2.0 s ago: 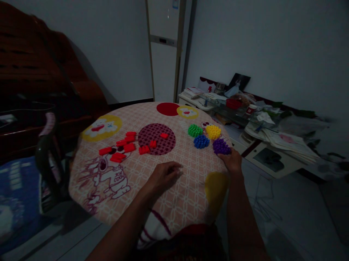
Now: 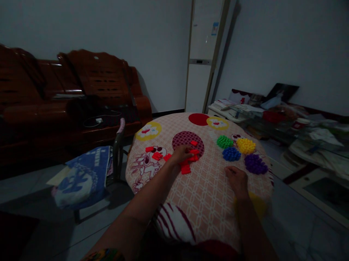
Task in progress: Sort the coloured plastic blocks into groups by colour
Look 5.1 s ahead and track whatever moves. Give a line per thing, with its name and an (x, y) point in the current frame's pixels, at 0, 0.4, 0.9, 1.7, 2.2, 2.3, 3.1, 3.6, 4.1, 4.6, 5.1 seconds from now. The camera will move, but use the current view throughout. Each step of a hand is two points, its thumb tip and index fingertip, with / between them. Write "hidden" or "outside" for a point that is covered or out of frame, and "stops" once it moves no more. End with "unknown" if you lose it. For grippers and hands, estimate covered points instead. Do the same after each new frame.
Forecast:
red plastic block: hidden (197, 164) (197, 164) (197, 164) (197, 164) (197, 164) (195, 164) (214, 168) (219, 168) (223, 167) (234, 167)
red plastic block: (195, 153) (204, 155) (213, 162) (240, 167) stops
left hand: (192, 155)/(193, 151) (199, 156)/(202, 155) (210, 161)/(211, 160) (203, 154)/(206, 154) (194, 152)/(197, 146) (196, 154)/(199, 149) (193, 165)/(195, 159) (212, 163)/(212, 163) (212, 164)/(212, 157) (221, 170)/(221, 166) (231, 171)/(230, 168)
right hand: (226, 169)/(225, 171) (224, 167)/(222, 169) (219, 168)/(218, 167) (242, 170)/(241, 167) (240, 170)/(241, 168) (239, 169)/(241, 168) (245, 168)/(243, 169) (215, 171)/(215, 175) (219, 169)/(220, 175) (248, 169)/(240, 172) (246, 169)/(244, 168)

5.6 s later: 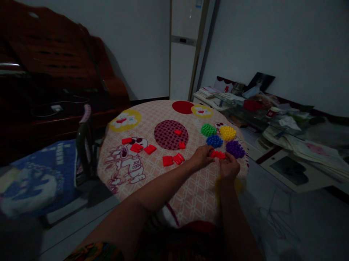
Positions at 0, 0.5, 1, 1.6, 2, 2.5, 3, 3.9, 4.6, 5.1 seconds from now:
red plastic block: (178, 159) (178, 159) (178, 159) (178, 159) (178, 159) (179, 159) (206, 162) (225, 161) stops
red plastic block: (182, 145) (182, 145) (216, 153) (218, 155) (217, 155) (214, 155) stops
left hand: (213, 160)/(214, 152) (183, 146)/(182, 145) (215, 155)/(214, 155) (218, 157)/(219, 152) (215, 157)/(217, 148) (177, 163)/(180, 159) (206, 160)/(205, 161) (210, 157)/(210, 155) (189, 146)/(192, 144) (165, 161)/(166, 159)

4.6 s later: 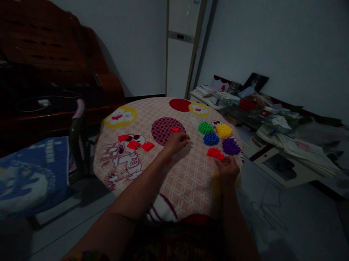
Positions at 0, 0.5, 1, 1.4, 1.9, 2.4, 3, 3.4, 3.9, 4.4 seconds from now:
red plastic block: (169, 159) (165, 158) (202, 155) (205, 161) (212, 153) (211, 155) hidden hidden hidden hidden
left hand: (187, 143)/(190, 142) (163, 158)/(164, 156) (200, 154)/(203, 154) (202, 159)/(206, 159) (210, 157)/(210, 155) (211, 163)/(211, 146) (213, 164)/(213, 152) (212, 164)/(214, 149) (211, 164)/(215, 148) (211, 163)/(212, 144)
right hand: (216, 158)/(223, 159) (224, 157)/(224, 161) (227, 157)/(225, 161) (227, 158)/(224, 162) (227, 158)/(224, 161) (226, 157)/(224, 156) (223, 157)/(224, 154) (217, 161)/(222, 153) stops

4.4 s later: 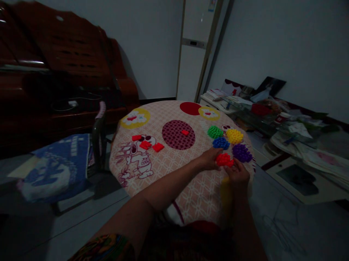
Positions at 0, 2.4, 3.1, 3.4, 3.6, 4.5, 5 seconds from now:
red plastic block: (185, 133) (230, 162) hidden hidden hidden hidden hidden
red plastic block: (158, 147) (158, 147) (160, 147) (184, 144) (207, 154) (218, 159) hidden
left hand: (219, 168)/(222, 149) (233, 171)/(230, 169) (161, 150)/(162, 145) (184, 148)/(186, 145) (203, 158)/(208, 151) (219, 168)/(221, 156) (174, 139)/(175, 131)
right hand: (225, 165)/(232, 159) (236, 163)/(232, 161) stops

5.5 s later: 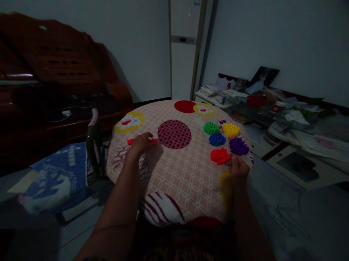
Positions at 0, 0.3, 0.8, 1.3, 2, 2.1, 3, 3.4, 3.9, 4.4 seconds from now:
red plastic block: (131, 141) (131, 141) (131, 141) (131, 141) (131, 141) (131, 141) (150, 135) (200, 145) (200, 148) (208, 146)
red plastic block: (153, 141) (194, 143) (209, 147) (217, 146) (216, 148) hidden hidden hidden hidden hidden
left hand: (156, 143)/(153, 139) (195, 146)/(194, 143) (211, 152)/(209, 148) (216, 146)/(216, 146) (214, 145)/(216, 147) (208, 144)/(210, 144) (153, 136)/(155, 136) (201, 149)/(204, 147) (199, 149)/(198, 151) (208, 147)/(209, 145)

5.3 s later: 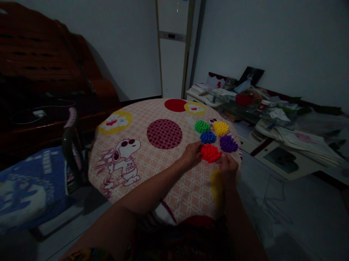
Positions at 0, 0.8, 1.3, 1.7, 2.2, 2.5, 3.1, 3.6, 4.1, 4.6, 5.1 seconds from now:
bunch of purple blocks: (228, 144) (218, 143) (169, 137) (181, 142) (178, 145) (176, 147) (171, 145) (169, 143) (167, 141) (164, 140) (162, 139)
bunch of blue blocks: (208, 137) (208, 135) (168, 130) (173, 127) (169, 148) (169, 148) (169, 148) (169, 148) hidden hidden hidden
bunch of green blocks: (202, 127) (202, 127) (202, 127) (202, 127) (164, 132) (172, 139) (172, 134) (154, 134) (142, 132) stops
bunch of yellow blocks: (221, 128) (221, 128) (221, 128) (217, 129) (168, 124) (174, 132) (168, 126) (164, 128) (161, 126) (164, 124) (170, 129)
left hand: (201, 154)/(206, 150) (209, 154)/(212, 145) (155, 127)/(157, 122) (179, 144)/(180, 138) (155, 127)/(157, 122) (162, 127)/(163, 124) (162, 140)/(168, 136) (187, 168)/(193, 154) (157, 140)/(164, 140) (166, 125)/(169, 121) (160, 126)/(163, 120)
right hand: (224, 154)/(218, 157) (218, 133)/(217, 136) (179, 125)/(176, 122) (221, 122)/(223, 124) (165, 136)/(162, 130) (208, 125)/(210, 121) (175, 124)/(172, 127) (190, 117)/(187, 120) (168, 132)/(166, 126) (169, 136)/(166, 130) (174, 136)/(172, 131)

